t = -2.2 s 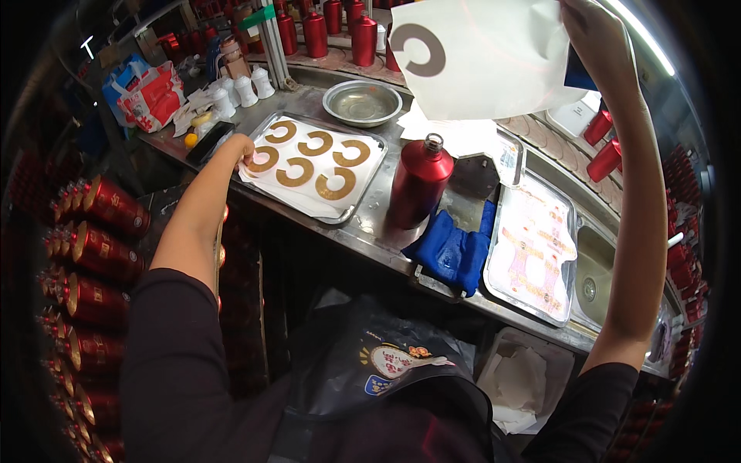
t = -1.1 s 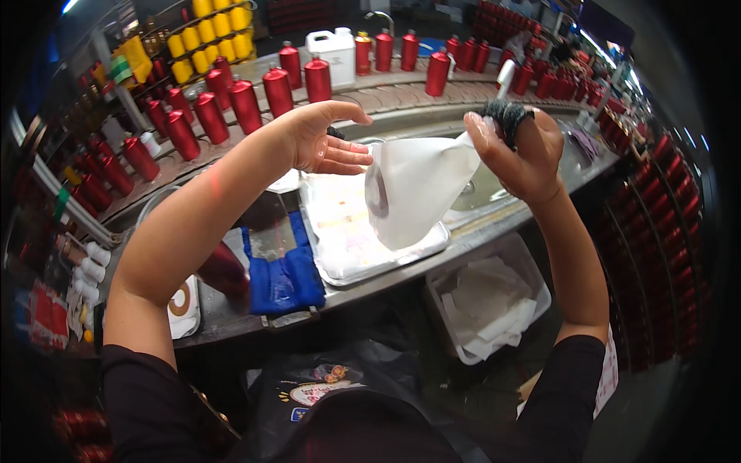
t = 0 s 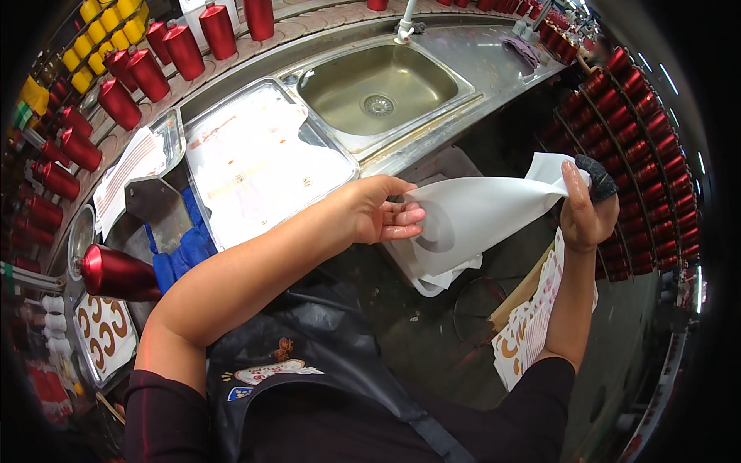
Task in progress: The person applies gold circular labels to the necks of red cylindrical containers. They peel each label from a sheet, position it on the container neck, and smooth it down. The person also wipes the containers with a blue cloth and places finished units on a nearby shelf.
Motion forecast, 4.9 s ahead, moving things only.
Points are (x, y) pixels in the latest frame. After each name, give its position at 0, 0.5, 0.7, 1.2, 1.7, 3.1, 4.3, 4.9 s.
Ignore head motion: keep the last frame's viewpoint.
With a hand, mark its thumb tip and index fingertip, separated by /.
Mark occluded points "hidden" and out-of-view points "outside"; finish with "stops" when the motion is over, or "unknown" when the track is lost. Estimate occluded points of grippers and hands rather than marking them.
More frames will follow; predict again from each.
white backing sheet: (484, 214) (494, 239) (490, 225) (511, 166) (484, 190) hidden hidden hidden
gold C-shaped label: (433, 227) (446, 262) (440, 237) (381, 163) (289, 170) (160, 301) (128, 268) (121, 266)
red metallic bottle: (122, 275) (122, 275) (122, 275) (122, 275) (122, 275) (122, 275) (125, 269) (125, 259)
left hand: (413, 191)/(409, 195) (428, 232)/(430, 238) (414, 218)/(415, 220) (361, 155)/(357, 153) (297, 179)/(284, 129) (143, 313)/(123, 297) (145, 279)/(97, 271) (144, 275)/(101, 255)
right hand: (573, 175)/(565, 162) (584, 189)/(577, 177) (583, 190)/(577, 180) (603, 169)/(596, 155) (496, 187)/(493, 177) (184, 295)/(157, 277) (124, 253)/(117, 228) (109, 251)/(105, 229)

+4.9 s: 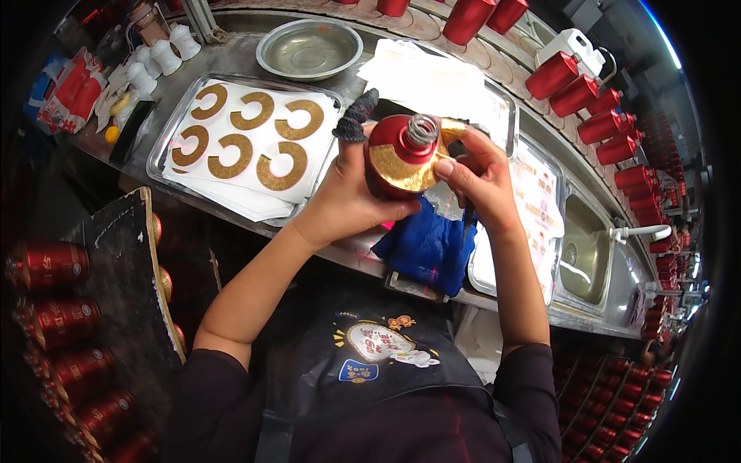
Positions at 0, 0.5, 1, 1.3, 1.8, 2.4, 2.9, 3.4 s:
gold C-shaped label: (408, 172) (412, 162) (416, 151) (406, 190) (416, 184) (418, 180) (426, 184) (423, 178)
red metallic bottle: (402, 162) (391, 149) (410, 150) (398, 174) (404, 172) (403, 169) (409, 171) (411, 171)
blue plastic scraper: (468, 213) (473, 132) (483, 187) (463, 236) (448, 238) (451, 243) (463, 211) (465, 216)
left hand: (417, 210)/(384, 123) (417, 71)/(415, 90) (427, 192)/(384, 106) (405, 225)/(386, 136) (399, 155)/(383, 132) (400, 155)/(374, 135) (411, 179)/(382, 135) (418, 182)/(377, 144)
right hand: (435, 162)/(428, 122) (438, 67)/(437, 94) (466, 108)/(444, 123) (452, 179)/(440, 148) (426, 178)/(437, 137) (439, 171)/(446, 137) (458, 143)/(457, 119) (457, 141)/(458, 106)

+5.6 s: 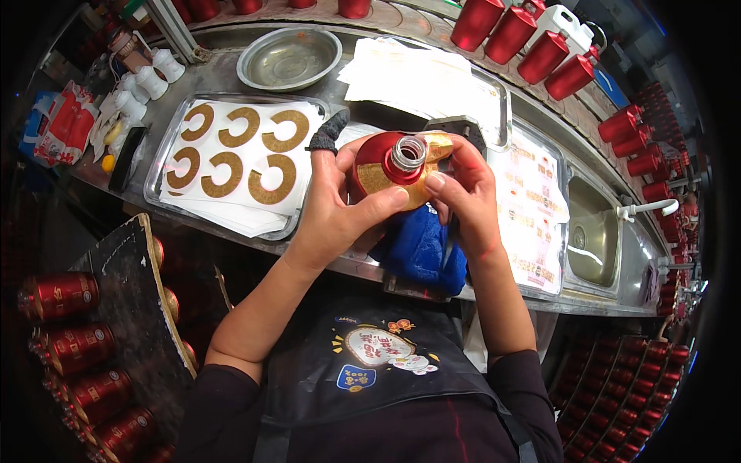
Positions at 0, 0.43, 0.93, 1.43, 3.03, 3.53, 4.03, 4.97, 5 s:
gold C-shaped label: (405, 188) (409, 193) (402, 193) (406, 189) (408, 177) (386, 176) (386, 171) (382, 185) (382, 189)
red metallic bottle: (391, 176) (394, 178) (390, 181) (392, 177) (390, 178) (368, 174) (372, 173) (378, 182) (379, 183)
left hand: (400, 187)/(365, 148) (387, 173)/(364, 146) (383, 167)/(363, 143) (401, 185)/(369, 146) (389, 254)/(340, 164) (334, 208)/(319, 155) (356, 230)/(334, 172) (394, 226)/(361, 144) (394, 229)/(362, 143)
right hand: (420, 182)/(423, 142) (428, 173)/(429, 142) (425, 176)/(433, 139) (428, 175)/(431, 143) (402, 193)/(413, 153) (381, 191)/(399, 146) (379, 182)/(396, 146) (407, 175)/(410, 142) (410, 176)/(412, 142)

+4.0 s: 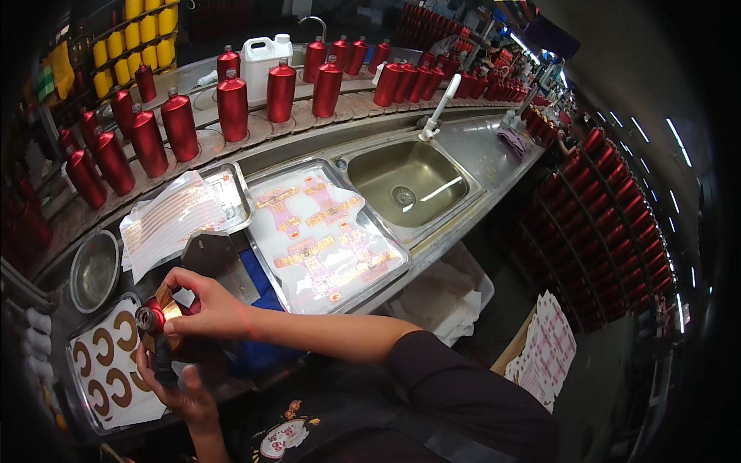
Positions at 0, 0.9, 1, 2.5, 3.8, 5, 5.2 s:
gold C-shaped label: (169, 317) (173, 328) (174, 330) (167, 332) (171, 342) stops
red metallic bottle: (163, 325) (174, 327) (174, 327) (161, 331) (164, 336) stops
blue plastic scraper: hidden hidden hidden (219, 337) (223, 341) (233, 358) (237, 359)
left hand: (182, 369)/(147, 342) (204, 347)/(151, 310) (205, 349)/(149, 309) (162, 329)/(146, 305) (157, 356)/(148, 303) (169, 349)/(152, 312) (171, 349)/(151, 313)
right hand: (168, 328)/(163, 295) (172, 311)/(162, 287) (173, 311)/(163, 287) (171, 308)/(167, 289) (179, 301)/(177, 292) (188, 329)/(177, 305) (192, 327)/(182, 305)

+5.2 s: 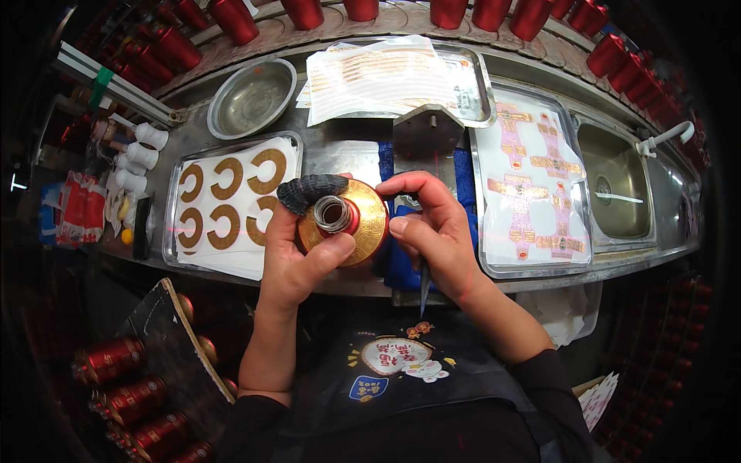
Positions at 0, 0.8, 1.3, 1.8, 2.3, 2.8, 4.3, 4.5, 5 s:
blue plastic scraper: (424, 286) (423, 284) (416, 298) (416, 295) (421, 287) (414, 295) (407, 304) stops
right hand: (391, 225)/(383, 188) (388, 221)/(392, 192) (389, 233)/(393, 212) (392, 225)/(400, 211) (391, 215)/(400, 201) (384, 226)/(397, 211) (382, 229)/(400, 191) (386, 217)/(401, 184) (379, 218)/(388, 185)

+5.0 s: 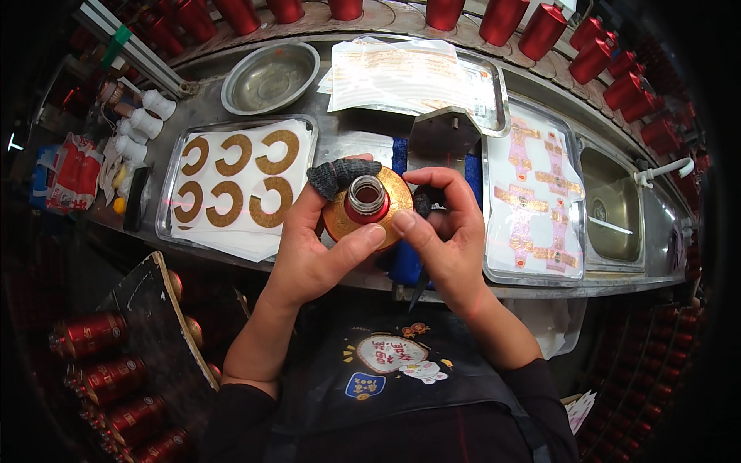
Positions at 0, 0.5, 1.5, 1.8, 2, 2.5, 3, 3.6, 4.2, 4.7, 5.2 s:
gold C-shaped label: (373, 216) (371, 216) (373, 218) (374, 218) (377, 215) (386, 209) (393, 203) (353, 158) (338, 150) (342, 158) (390, 200)
red metallic bottle: (367, 210) (366, 209) (370, 206) (370, 206) (374, 203) (381, 205) (388, 199) (338, 169) (323, 157) (325, 168) (382, 199)
blue plastic scraper: (418, 289) (421, 278) (440, 195) (450, 185) (449, 176) (390, 239) (378, 248) hidden hidden hidden (383, 228)
left hand: (376, 229)/(366, 166) (378, 228)/(365, 162) (372, 239)/(355, 168) (376, 239)/(358, 167) (381, 246)/(361, 167) (396, 242)/(369, 171) (414, 228)/(360, 170) (353, 224)/(327, 165) (321, 198)/(325, 166) (330, 197)/(328, 161) (395, 233)/(362, 170)
right hand: (401, 207)/(411, 177) (396, 196)/(401, 180) (434, 168)/(450, 158) (439, 172)/(453, 160) (441, 166)/(454, 152) (402, 270)/(387, 261) (395, 266)/(373, 260) (364, 253)/(380, 253) (351, 252)/(370, 253) (351, 261)/(370, 259) (398, 256)/(384, 248)

